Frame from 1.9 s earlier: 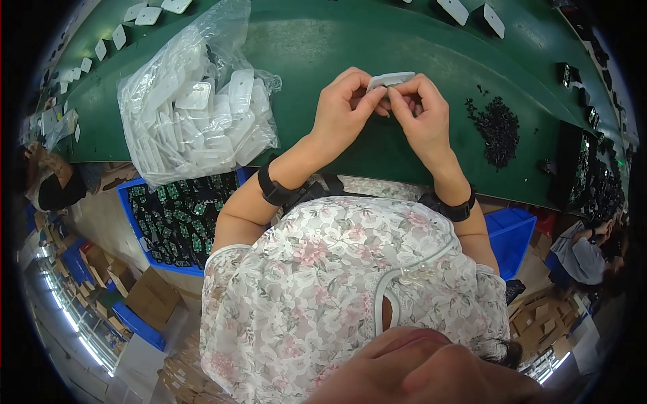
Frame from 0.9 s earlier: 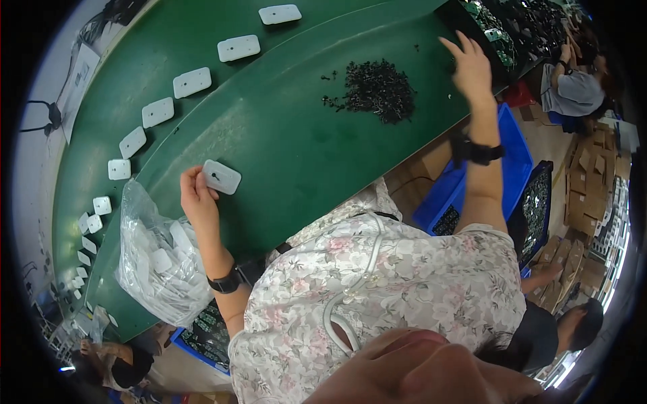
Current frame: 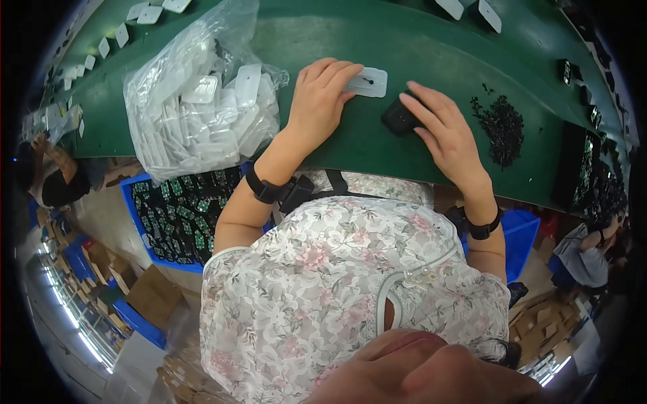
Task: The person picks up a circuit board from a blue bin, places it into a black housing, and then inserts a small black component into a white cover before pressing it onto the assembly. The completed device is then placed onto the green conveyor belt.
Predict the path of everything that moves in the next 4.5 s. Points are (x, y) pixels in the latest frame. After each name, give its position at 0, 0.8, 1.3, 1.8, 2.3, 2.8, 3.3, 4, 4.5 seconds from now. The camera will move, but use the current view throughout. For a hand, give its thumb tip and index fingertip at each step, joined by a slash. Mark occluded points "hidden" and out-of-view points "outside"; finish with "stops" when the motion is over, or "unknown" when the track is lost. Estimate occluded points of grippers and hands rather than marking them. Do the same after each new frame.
white plastic cover: (365, 82) hidden hidden (488, 56) (438, 72) (409, 80) (383, 89) (391, 96) (372, 93)
small black pin: (368, 81) hidden hidden hidden hidden hidden (388, 90) (408, 84) (422, 81)
black housing: (402, 114) (345, 79) (353, 77) (485, 35) (439, 38) (390, 77) (429, 71) (435, 74) (435, 74)
left hand: (347, 91)/(358, 66) (329, 93)/(357, 72) (352, 98)/(358, 67) (266, 82)/(254, 73) (374, 88)/(365, 40) (375, 90)/(404, 72) (374, 108)/(382, 62) (383, 96)/(390, 65) (376, 90)/(371, 70)
right hand: (421, 128)/(412, 96) (385, 96)/(375, 72) (387, 89)/(380, 60) (491, 57)/(497, 31) (444, 70)/(440, 29) (399, 105)/(407, 65) (440, 91)/(449, 64) (397, 91)/(391, 83) (428, 82)/(421, 73)

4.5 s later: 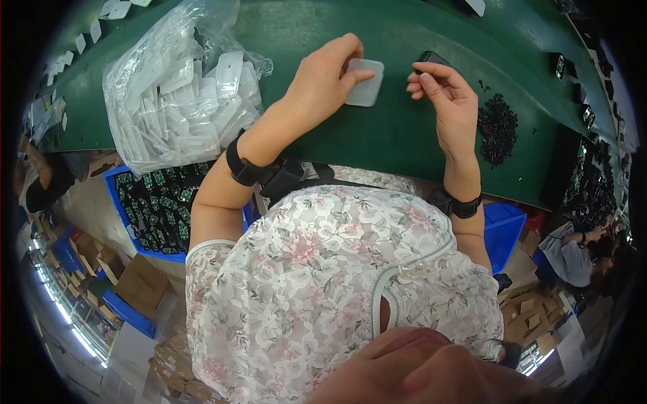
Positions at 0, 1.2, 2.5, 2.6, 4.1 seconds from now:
white plastic cover: (363, 82) (371, 69) (357, 67) (353, 64) hidden
small black pin: (418, 73) (377, 70) (351, 64) (347, 60) hidden
black housing: (433, 64) (433, 64) (442, 68) (444, 72) hidden
left hand: (368, 79)/(363, 58) (365, 70)/(364, 64) (343, 58)/(349, 58) (344, 54)/(349, 53) (344, 93)/(353, 60)
right hand: (424, 75)/(417, 64) (388, 75)/(395, 72) (416, 82)/(436, 62) (425, 82)/(442, 61) (368, 87)/(362, 63)

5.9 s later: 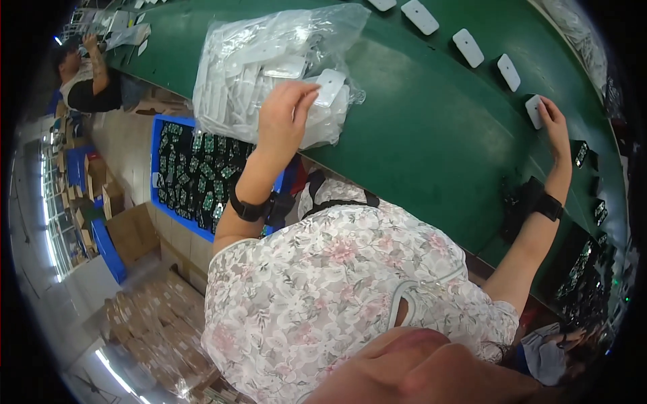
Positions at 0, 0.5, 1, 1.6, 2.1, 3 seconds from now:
white plastic cover: (327, 89) hidden hidden (451, 109) (453, 117) (456, 133)
left hand: (320, 96)/(318, 87) (322, 81)/(328, 59) (328, 50)/(324, 32) (455, 104)/(461, 102) (455, 127)/(467, 130) (447, 139)/(451, 127)
right hand: (540, 102)/(537, 96) (550, 135)/(554, 132) (481, 151)/(486, 149) (493, 133)/(494, 130) (470, 141)/(476, 138) (457, 148)/(461, 152)

